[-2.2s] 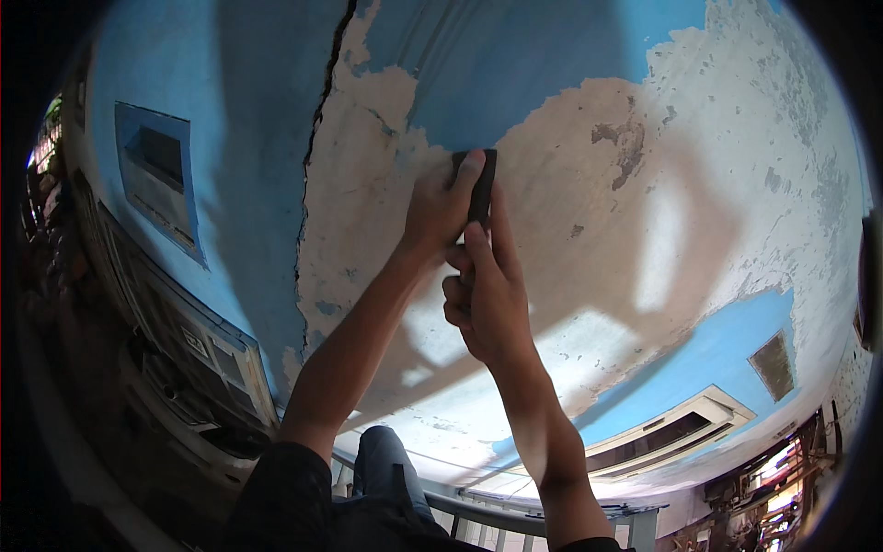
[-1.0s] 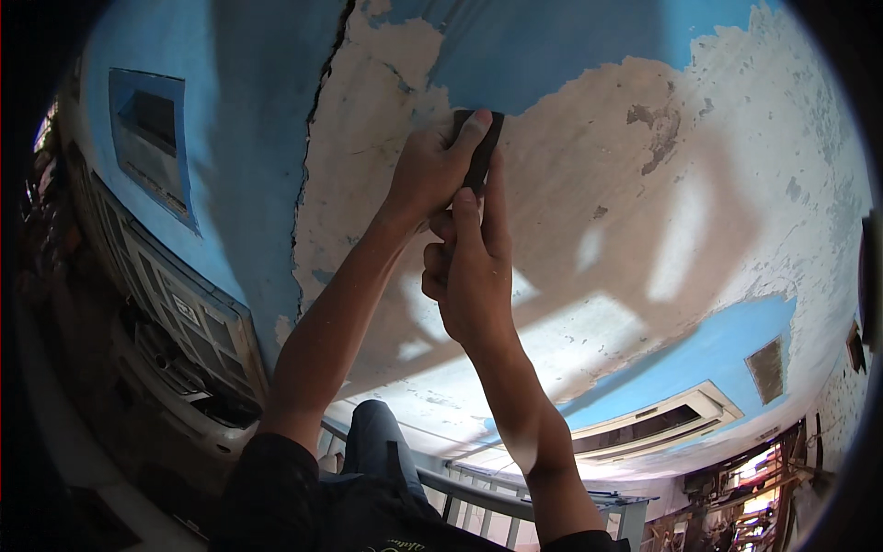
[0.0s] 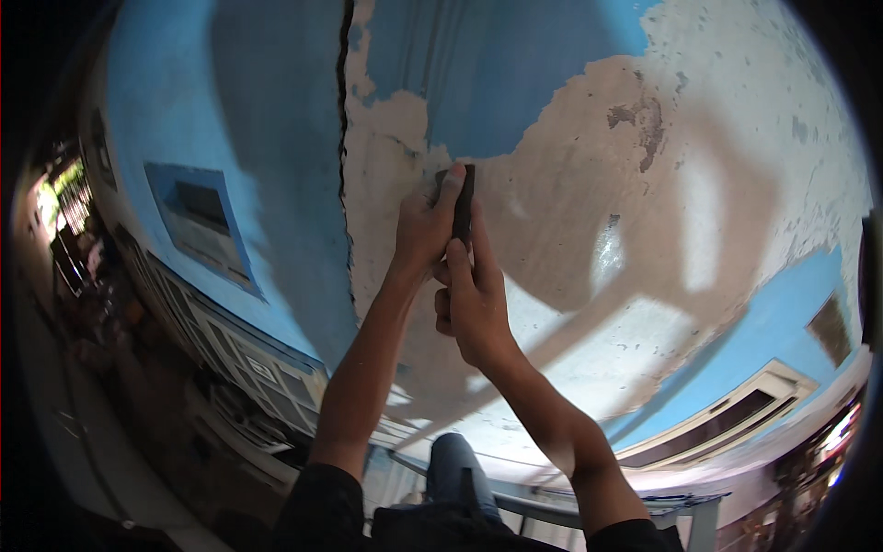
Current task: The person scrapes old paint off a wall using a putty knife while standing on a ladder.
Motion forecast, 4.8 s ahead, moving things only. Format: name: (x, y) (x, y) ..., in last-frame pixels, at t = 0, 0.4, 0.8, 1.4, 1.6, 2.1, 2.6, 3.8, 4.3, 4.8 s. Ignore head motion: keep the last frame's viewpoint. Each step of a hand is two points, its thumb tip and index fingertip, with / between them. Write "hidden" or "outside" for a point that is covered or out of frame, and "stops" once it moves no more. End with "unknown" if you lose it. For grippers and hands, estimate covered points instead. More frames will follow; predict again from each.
metal putty knife: (461, 225) (436, 204) (436, 223) (432, 217) (421, 199) (418, 189) (426, 207) (426, 202) (420, 192) (490, 258)
left hand: (458, 163)/(465, 202) (441, 151)/(442, 190) (442, 162)/(441, 196) (433, 150)/(433, 190) (428, 144)/(428, 185) (416, 139)/(426, 176) (421, 142)/(423, 178) (415, 132)/(420, 169) (419, 136)/(428, 174) (431, 195)/(444, 231)
right hand: (454, 243)/(474, 206) (432, 239)/(456, 197) (434, 237)/(452, 201) (425, 219)/(448, 181) (419, 220)/(441, 184) (416, 209)/(433, 175) (421, 222)/(437, 188) (424, 216)/(434, 182) (429, 213)/(435, 182) (503, 287)/(495, 247)

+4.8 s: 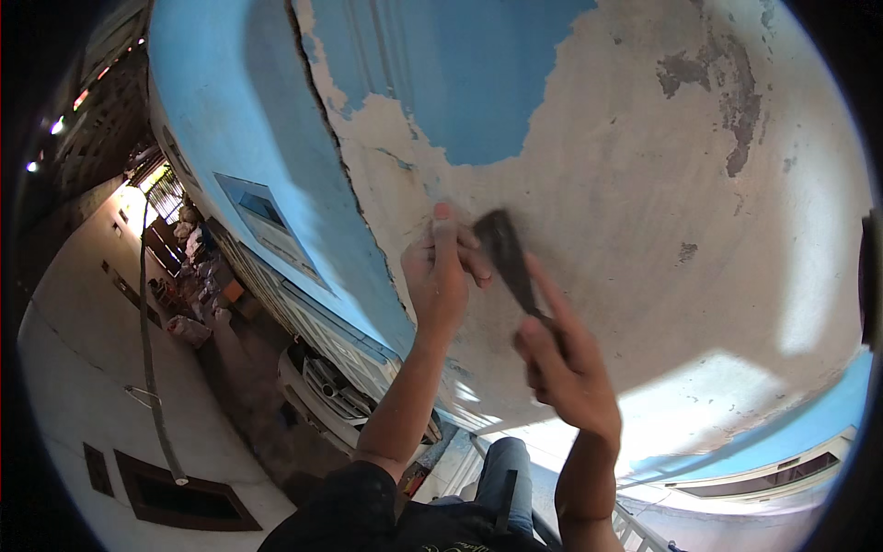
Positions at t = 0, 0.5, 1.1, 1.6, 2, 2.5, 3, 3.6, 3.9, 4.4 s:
metal putty knife: (521, 287) (587, 300) (417, 396) (461, 358) (434, 390) (475, 250) (474, 244) (472, 243) (466, 236) (459, 242)
left hand: (448, 208)/(475, 247) (444, 345)/(439, 336) (426, 383)/(424, 345) (427, 395)/(428, 356) (417, 361)/(446, 366) (459, 196)/(497, 222) (467, 184)/(496, 222) (469, 184)/(498, 217) (464, 172)/(489, 210) (459, 178)/(482, 216)
right hand: (531, 328)/(534, 270) (594, 333)/(587, 297) (434, 402)/(426, 396) (456, 382)/(451, 369) (436, 415)/(435, 382) (454, 332)/(468, 301) (473, 273)/(495, 259) (470, 259)/(460, 242) (463, 247)/(444, 245) (457, 253)/(437, 259)

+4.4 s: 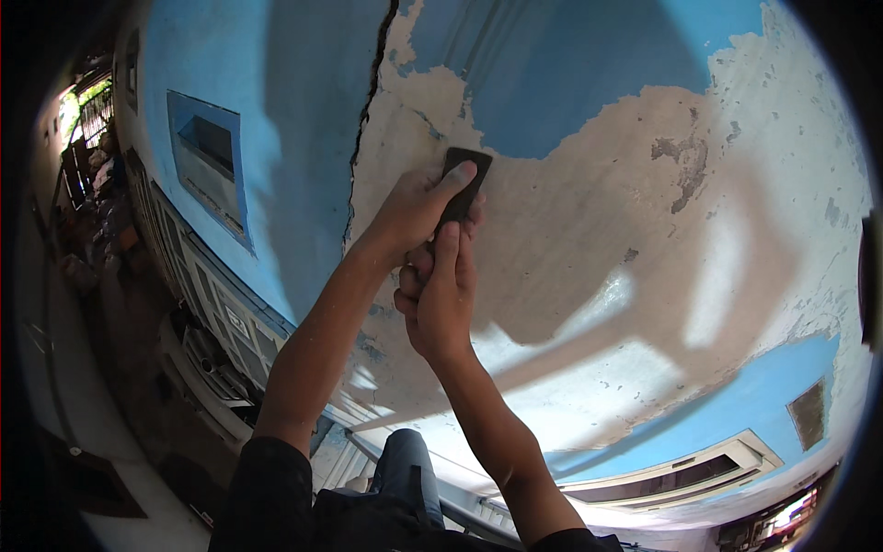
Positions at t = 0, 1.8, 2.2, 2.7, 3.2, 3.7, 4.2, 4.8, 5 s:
metal putty knife: (454, 211) (457, 206) (458, 213) (465, 190) (462, 216) (469, 193) (474, 216) (483, 219) (491, 211)
left hand: (475, 159)/(474, 197) (483, 150)/(475, 190) (486, 156)/(478, 198) (493, 143)/(485, 182) (494, 156)/(487, 192) (494, 148)/(486, 183) (511, 159)/(498, 194) (522, 162)/(511, 197) (523, 159)/(514, 194)
right hand: (452, 220)/(429, 222) (457, 217)/(435, 212) (457, 218)/(436, 218) (462, 207)/(441, 201) (462, 221)/(444, 214) (466, 212)/(444, 215) (471, 221)/(454, 226) (483, 223)/(465, 228) (486, 225)/(468, 230)

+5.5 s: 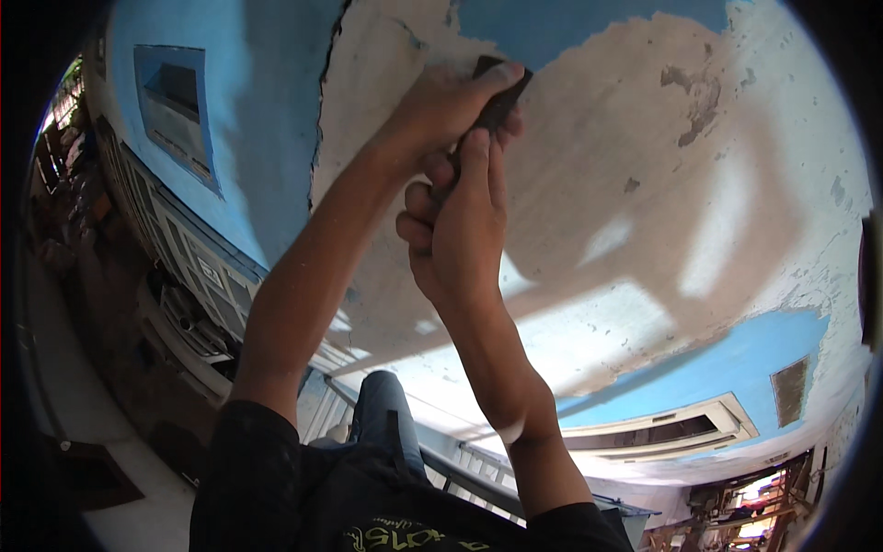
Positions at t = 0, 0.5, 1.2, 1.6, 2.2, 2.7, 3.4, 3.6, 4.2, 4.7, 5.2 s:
metal putty knife: (484, 124) (492, 141) (507, 131) (519, 123) (514, 128) (504, 120) (359, 275) (343, 313) (408, 314) (348, 364) (387, 191)
left hand: (526, 70)/(509, 109) (533, 78)/(518, 112) (544, 67)/(532, 116) (544, 72)/(539, 113) (531, 66)/(533, 107) (532, 62)/(525, 103) (322, 287)/(315, 273) (290, 389)/(280, 385) (275, 409)/(277, 423) (346, 357)/(362, 369) (388, 162)/(409, 185)
right hand: (478, 138)/(456, 138) (491, 141)/(468, 142) (504, 146)/(480, 131) (516, 146)/(493, 130) (505, 143)/(484, 132) (494, 140)/(472, 127) (341, 299)/(339, 281) (362, 333)/(357, 309) (389, 322)/(396, 317) (347, 393)/(353, 379) (394, 212)/(392, 185)

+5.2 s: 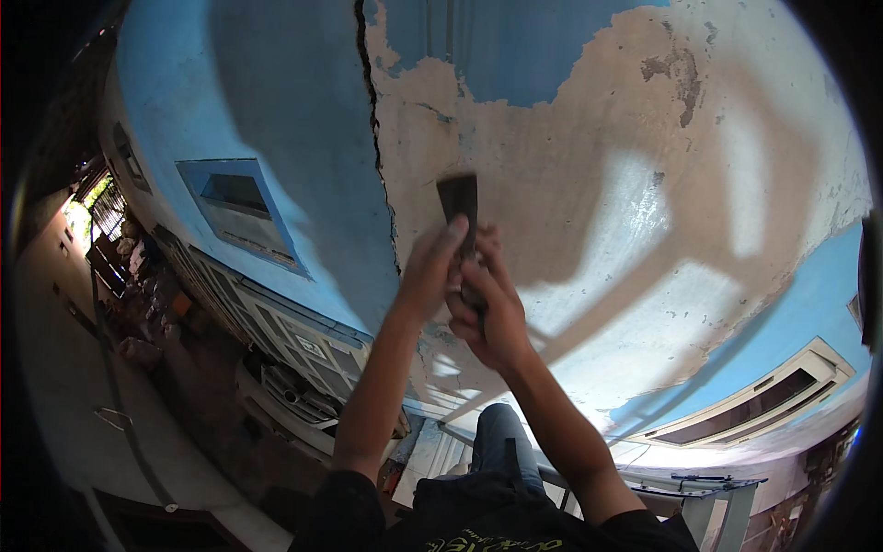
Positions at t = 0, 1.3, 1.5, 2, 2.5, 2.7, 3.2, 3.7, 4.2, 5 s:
metal putty knife: (465, 246) (434, 143) (431, 134) (419, 112) (435, 131) (424, 123) (460, 113) (467, 126) (450, 109) (453, 307)
left hand: (459, 221)/(482, 235) (445, 100)/(447, 126) (444, 93)/(446, 122) (427, 72)/(436, 105) (435, 84)/(446, 117) (429, 85)/(445, 117) (447, 70)/(473, 94) (457, 74)/(478, 97) (446, 63)/(470, 91) (452, 271)/(464, 293)
right hand: (476, 262)/(468, 240) (438, 159)/(409, 153) (437, 152)/(405, 146) (423, 136)/(394, 134) (436, 145)/(419, 132) (435, 142)/(421, 133) (469, 124)/(449, 118) (465, 137)/(446, 134) (446, 122)/(429, 123) (551, 333)/(560, 307)

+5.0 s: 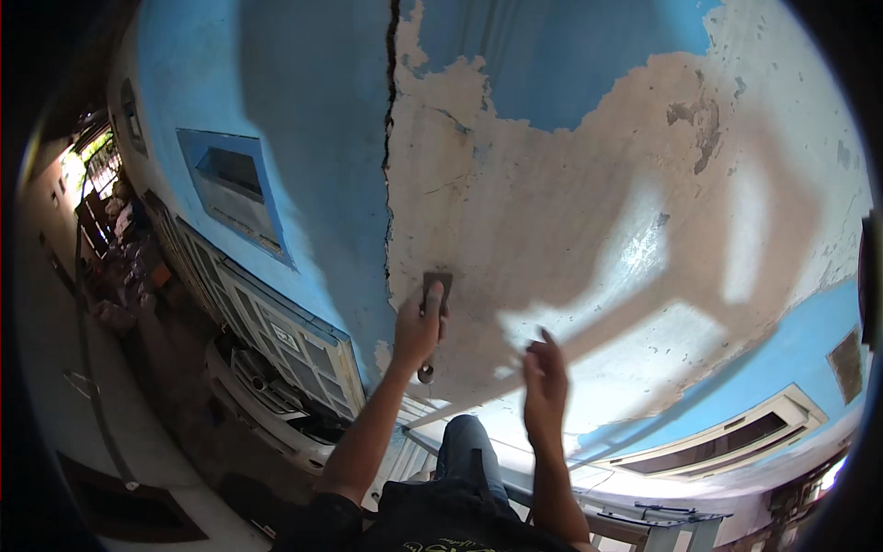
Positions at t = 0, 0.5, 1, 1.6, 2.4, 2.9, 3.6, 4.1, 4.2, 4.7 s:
metal putty knife: (432, 320) (456, 343) (438, 349) (444, 360) (432, 359) (441, 369) (513, 375) (520, 362) (515, 361) (464, 392)
left hand: (436, 284)/(445, 307) (463, 324)/(463, 336) (450, 321)/(452, 336) (457, 330)/(457, 335) (444, 331)/(443, 337) (452, 338)/(450, 340) (522, 363)/(523, 371) (531, 352)/(533, 358) (526, 350)/(528, 357) (474, 369)/(477, 379)
right hand: (530, 358)/(541, 333) (735, 490)/(748, 513) (729, 515)/(742, 510) (662, 518)/(661, 521) (650, 514)/(650, 527) (642, 523)/(645, 534) (636, 527)/(641, 536) (632, 528)/(640, 538) (632, 529)/(639, 539) (638, 521)/(643, 531)

